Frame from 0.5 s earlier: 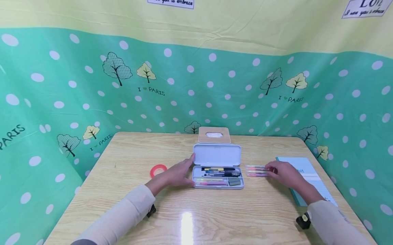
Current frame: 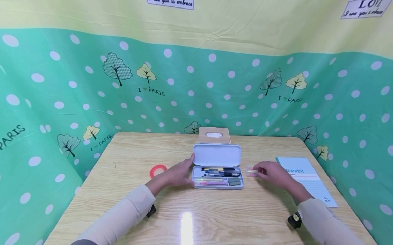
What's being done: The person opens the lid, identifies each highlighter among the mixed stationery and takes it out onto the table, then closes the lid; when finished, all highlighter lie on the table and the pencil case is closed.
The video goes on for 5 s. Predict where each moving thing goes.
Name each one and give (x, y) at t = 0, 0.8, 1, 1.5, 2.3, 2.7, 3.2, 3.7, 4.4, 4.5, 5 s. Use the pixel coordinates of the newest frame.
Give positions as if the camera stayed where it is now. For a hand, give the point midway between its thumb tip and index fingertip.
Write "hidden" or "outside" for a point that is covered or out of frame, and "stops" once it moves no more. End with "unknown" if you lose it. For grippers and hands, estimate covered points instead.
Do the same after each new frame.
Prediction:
purple-pink highlighter: (214, 183) (214, 183) (214, 183) (214, 183) (214, 182) (223, 176) (239, 173) (252, 174) (259, 177) stops
right hand: (254, 174) (234, 178) (229, 180) (220, 184) (221, 183) (232, 179) (248, 177) (260, 178) (267, 180) stops

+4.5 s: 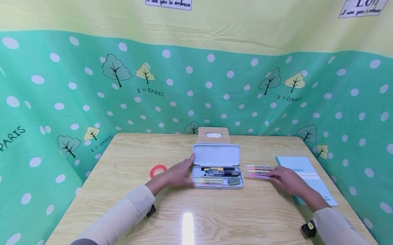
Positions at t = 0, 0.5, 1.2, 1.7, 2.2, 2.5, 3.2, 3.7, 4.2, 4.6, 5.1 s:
right hand: (267, 179) (268, 180) (269, 179) (261, 176) (247, 173) (239, 175) (222, 185) (220, 188) stops

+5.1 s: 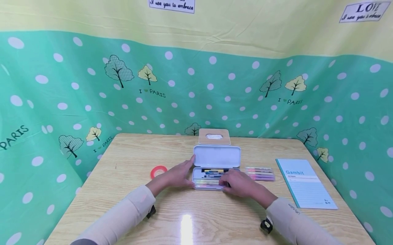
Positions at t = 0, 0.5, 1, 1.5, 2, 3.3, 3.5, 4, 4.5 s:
pink highlighter: (211, 186) (211, 186) (213, 186) (218, 182) (231, 179) (259, 181) stops
right hand: (220, 190) (219, 190) (219, 188) (226, 184) (240, 180) (267, 184) stops

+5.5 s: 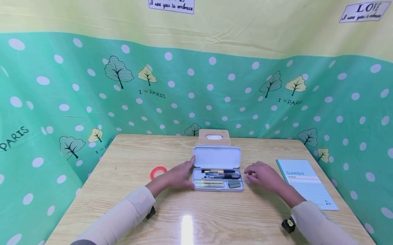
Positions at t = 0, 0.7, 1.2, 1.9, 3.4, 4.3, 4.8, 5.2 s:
pale yellow highlighter: (210, 185) (210, 185) (210, 185) (210, 185) (214, 184) (229, 179) (244, 178) (254, 181)
right hand: (244, 177) (223, 183) (219, 187) (217, 188) (223, 185) (239, 181) (254, 182) (264, 184)

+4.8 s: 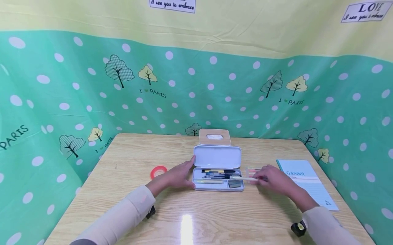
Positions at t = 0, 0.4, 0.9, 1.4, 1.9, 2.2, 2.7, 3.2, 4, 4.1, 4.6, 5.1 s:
pale yellow highlighter: (244, 178) (255, 181) (262, 185) stops
right hand: (254, 182) (264, 184) (271, 188) (274, 189) (275, 189) (274, 188) (264, 182) (249, 179) (229, 181) (227, 182) (222, 184) (219, 186)

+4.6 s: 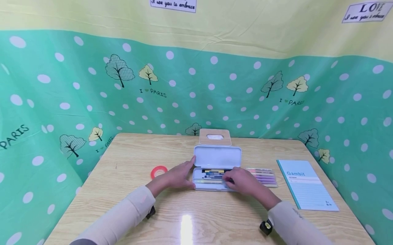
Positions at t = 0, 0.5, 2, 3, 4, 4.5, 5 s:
pale yellow-green highlighter: (210, 182) (210, 182) (210, 183) (229, 175) (257, 181) (261, 187) (264, 189)
right hand: (222, 184) (219, 186) (220, 185) (240, 180) (267, 186) (271, 193) (274, 193)

